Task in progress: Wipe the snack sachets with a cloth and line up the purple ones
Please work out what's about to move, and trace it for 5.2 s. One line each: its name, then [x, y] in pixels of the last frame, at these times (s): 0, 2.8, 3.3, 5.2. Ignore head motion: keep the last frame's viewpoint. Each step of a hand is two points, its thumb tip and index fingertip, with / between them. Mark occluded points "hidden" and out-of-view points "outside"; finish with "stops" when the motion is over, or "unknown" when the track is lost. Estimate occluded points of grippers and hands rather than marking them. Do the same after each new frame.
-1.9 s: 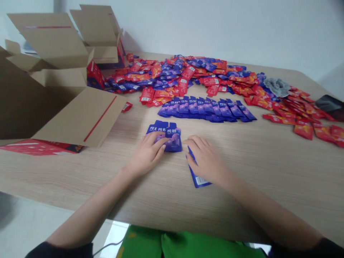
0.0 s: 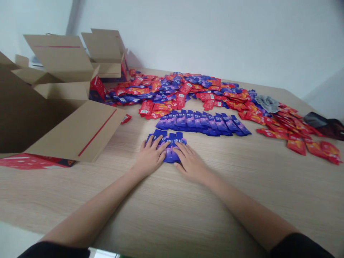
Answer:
bunch of purple sachets: hidden hidden [254, 177] [262, 188]
left hand: [165, 152]/[169, 142] [191, 172]/[196, 175] [273, 211]/[254, 210] [157, 109]/[152, 102]

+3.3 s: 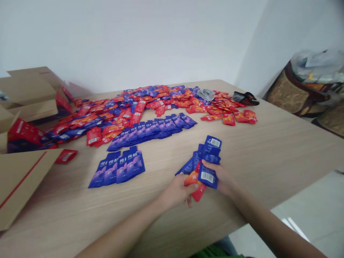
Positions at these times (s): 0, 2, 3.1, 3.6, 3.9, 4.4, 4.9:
bunch of purple sachets: [205, 162] [214, 167] stops
pair of purple sachets: hidden hidden hidden hidden hidden [138, 131] [161, 183]
left hand: [203, 188]/[197, 194] [105, 135]/[100, 130] [105, 128]/[102, 124] [104, 130]/[101, 125] [104, 129]/[101, 125] [119, 126]/[132, 131] [145, 190]/[158, 183]
right hand: [200, 161]/[200, 159] [188, 98]/[188, 97] [106, 122]/[102, 118] [91, 125]/[90, 121] [91, 113]/[91, 110] [141, 134]/[149, 133] [161, 179]/[154, 177]

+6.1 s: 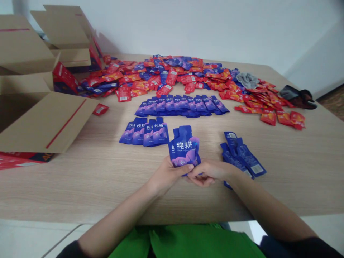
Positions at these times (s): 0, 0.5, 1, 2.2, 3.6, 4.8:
pair of purple sachets: [184, 148] [184, 146] [191, 133] [175, 129] [172, 127] [172, 127]
pair of purple sachets: hidden hidden hidden hidden [241, 160] [208, 154]
left hand: [196, 167]/[194, 160] [192, 168]/[192, 158] [176, 144]/[175, 135] [159, 144]/[162, 133] [240, 166]/[242, 158] [227, 175]/[221, 165]
right hand: [188, 178]/[200, 186] [181, 146]/[180, 137] [185, 121]/[185, 112] [163, 136]/[164, 124] [250, 165]/[241, 155] [224, 165]/[218, 168]

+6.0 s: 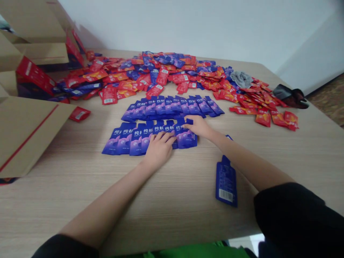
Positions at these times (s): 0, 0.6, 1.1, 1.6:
purple sachet: [229, 140] [229, 140] [231, 144] [235, 170]
left hand: [171, 145]/[177, 139] [171, 146]/[177, 140] [180, 150]/[185, 146] [227, 162]/[230, 174]
right hand: [183, 125]/[183, 123] [181, 140]/[176, 130] [217, 141]/[218, 129] [243, 164]/[232, 167]

